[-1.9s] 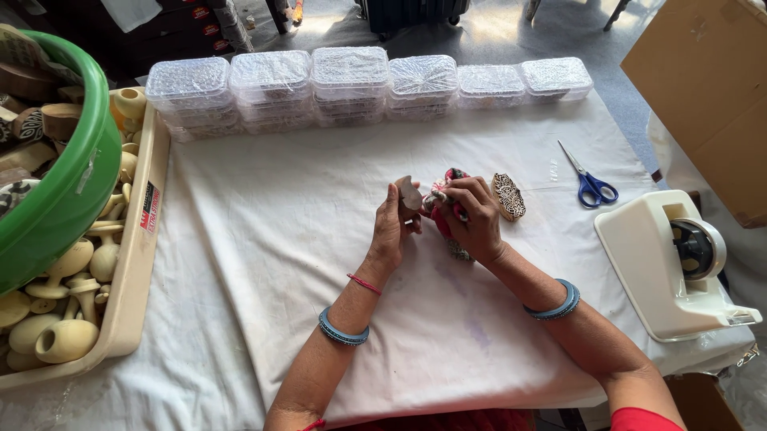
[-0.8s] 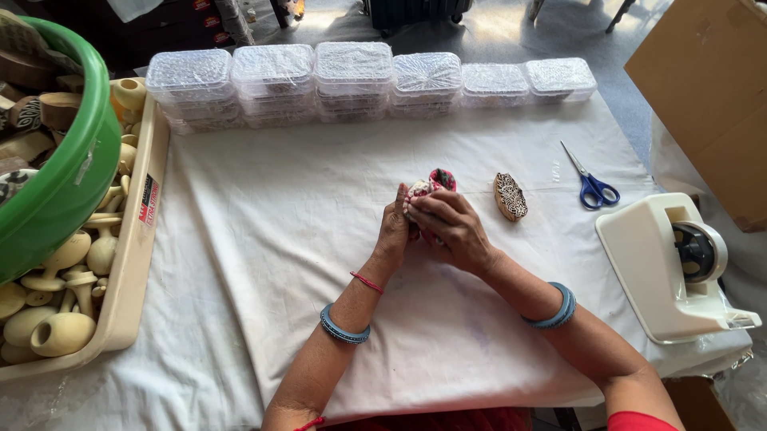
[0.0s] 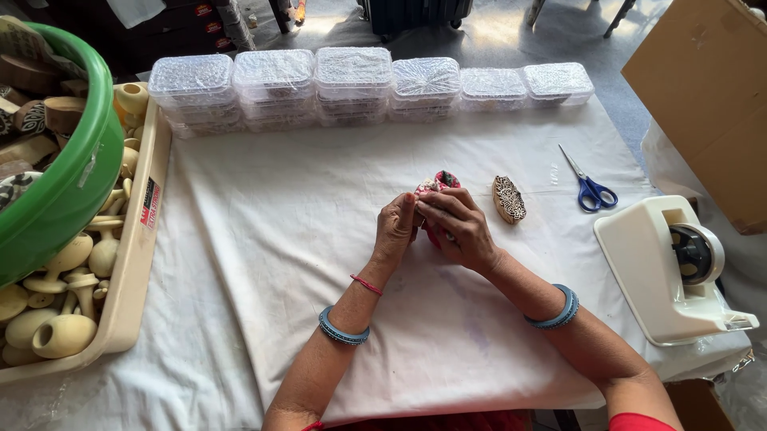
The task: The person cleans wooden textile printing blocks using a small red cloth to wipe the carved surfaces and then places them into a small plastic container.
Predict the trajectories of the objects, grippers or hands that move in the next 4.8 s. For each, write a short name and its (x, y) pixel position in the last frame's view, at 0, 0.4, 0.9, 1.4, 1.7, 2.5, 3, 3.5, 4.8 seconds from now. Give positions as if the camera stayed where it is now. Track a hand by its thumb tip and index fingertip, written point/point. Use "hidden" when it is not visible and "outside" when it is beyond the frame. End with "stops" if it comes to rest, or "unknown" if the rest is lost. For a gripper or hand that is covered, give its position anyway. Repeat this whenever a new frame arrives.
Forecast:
dark rounded carved wooden printing block: (415, 213) (416, 213) (424, 204) (420, 212) (421, 212) (422, 207) (427, 199) stops
red patterned cloth: (437, 201) (440, 197) (447, 202) (442, 204) (445, 210) (442, 210) (450, 217) (448, 218) (444, 203)
left hand: (411, 193)/(426, 208) (400, 197)/(422, 216) (401, 192)/(433, 198) (414, 198)/(424, 189) (418, 198)/(424, 193) (409, 197)/(401, 201) (415, 200)/(406, 203) (413, 199)/(420, 195) (419, 205)/(418, 182)
right hand: (429, 219)/(417, 201) (423, 223)/(417, 199) (419, 224)/(430, 182) (420, 230)/(425, 193) (416, 230)/(439, 207) (421, 222)/(424, 189) (427, 214)/(441, 186) (433, 206)/(445, 188) (428, 222)/(428, 209)

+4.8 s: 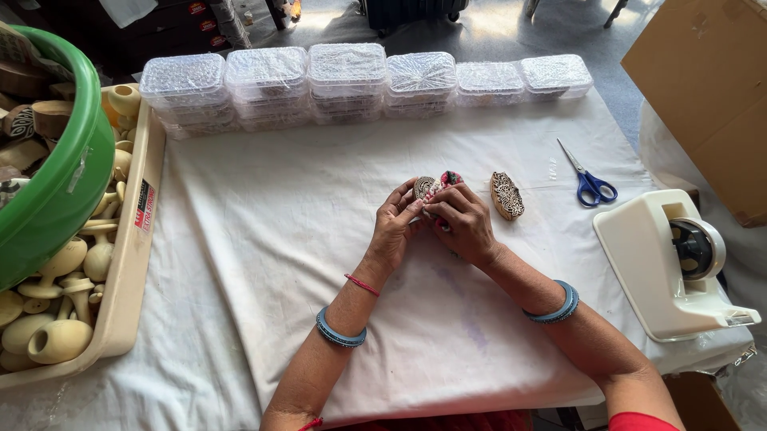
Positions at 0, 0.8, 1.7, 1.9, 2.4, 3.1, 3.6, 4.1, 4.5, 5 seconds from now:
dark rounded carved wooden printing block: (423, 192) (418, 195) (411, 196) (412, 196) (413, 199) (408, 202) (416, 202) (423, 201) (417, 198) (425, 201)
red patterned cloth: (443, 199) (439, 195) (435, 206) (438, 207) (440, 215) (437, 207) (444, 215) (447, 216) (442, 214) (449, 216)
left hand: (418, 200)/(418, 178) (412, 198)/(418, 181) (405, 196)/(407, 181) (408, 197)/(409, 182) (406, 195)/(412, 187) (400, 194)/(411, 187) (409, 197)/(415, 191) (426, 221)/(418, 178) (436, 219)/(413, 177) (443, 225)/(424, 181)
right hand: (427, 217)/(427, 205) (420, 225)/(426, 217) (421, 223)/(429, 204) (419, 222)/(424, 198) (429, 206)/(427, 191) (425, 224)/(421, 206) (443, 201)/(441, 191) (442, 202)/(438, 189) (433, 216)/(426, 205) (444, 202)/(440, 191)

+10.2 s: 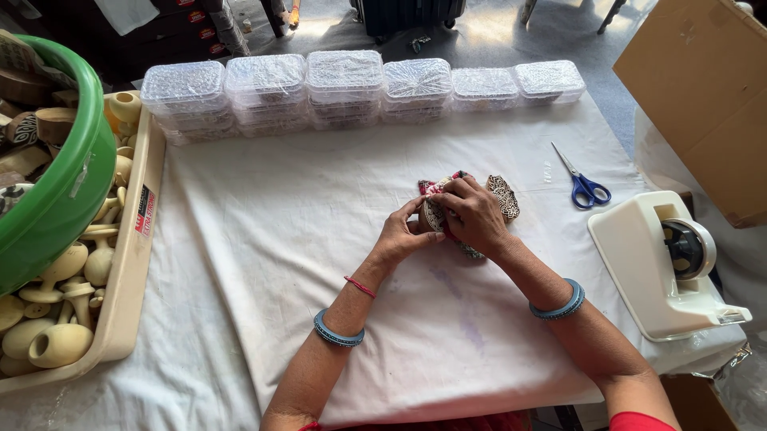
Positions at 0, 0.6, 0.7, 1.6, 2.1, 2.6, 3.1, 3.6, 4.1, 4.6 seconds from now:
dark rounded carved wooden printing block: (431, 214) (422, 207) (420, 205) (422, 206) (431, 216) (422, 209) (427, 209) (428, 211) (430, 212) (417, 204)
left hand: (443, 236)/(433, 195) (435, 230)/(426, 190) (433, 230)/(425, 190) (432, 227)/(424, 189) (441, 241)/(434, 196) (437, 232)/(427, 190) (433, 231)/(427, 191) (436, 233)/(428, 192) (437, 234)/(429, 193) (432, 227)/(420, 185)
right hand: (445, 210)/(433, 197) (440, 221)/(426, 211) (441, 223)/(432, 215) (442, 212)/(433, 203) (445, 209)/(433, 197) (439, 224)/(425, 212) (447, 208)/(436, 197) (443, 211)/(432, 200) (445, 211)/(435, 199) (434, 223)/(422, 214)

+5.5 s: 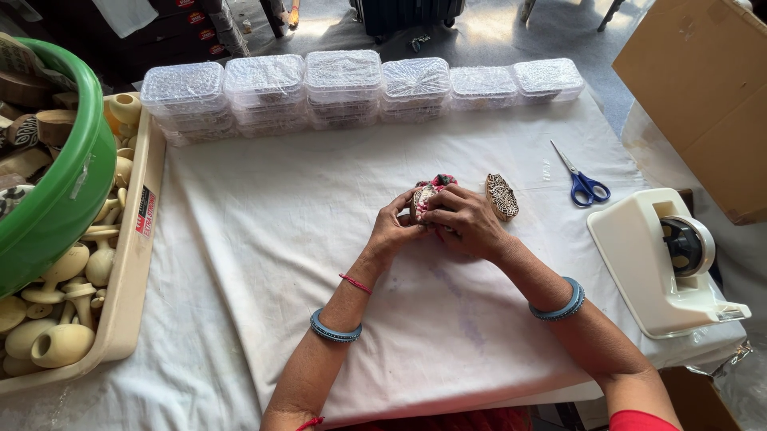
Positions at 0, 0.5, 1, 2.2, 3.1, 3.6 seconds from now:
dark rounded carved wooden printing block: (417, 206) (420, 199) (418, 200) (431, 218) (518, 186) (511, 197)
red patterned cloth: (437, 202) (448, 212) (444, 216) (491, 252) (486, 247) (471, 235)
left hand: (429, 229)/(423, 188) (428, 225)/(418, 181) (429, 228)/(420, 180) (430, 233)/(439, 205) (459, 259)/(463, 250) (415, 224)/(417, 222)
right hand: (434, 224)/(424, 216) (439, 216)/(434, 206) (431, 221)/(429, 198) (440, 225)/(424, 205) (503, 190)/(525, 181) (511, 168)/(517, 169)

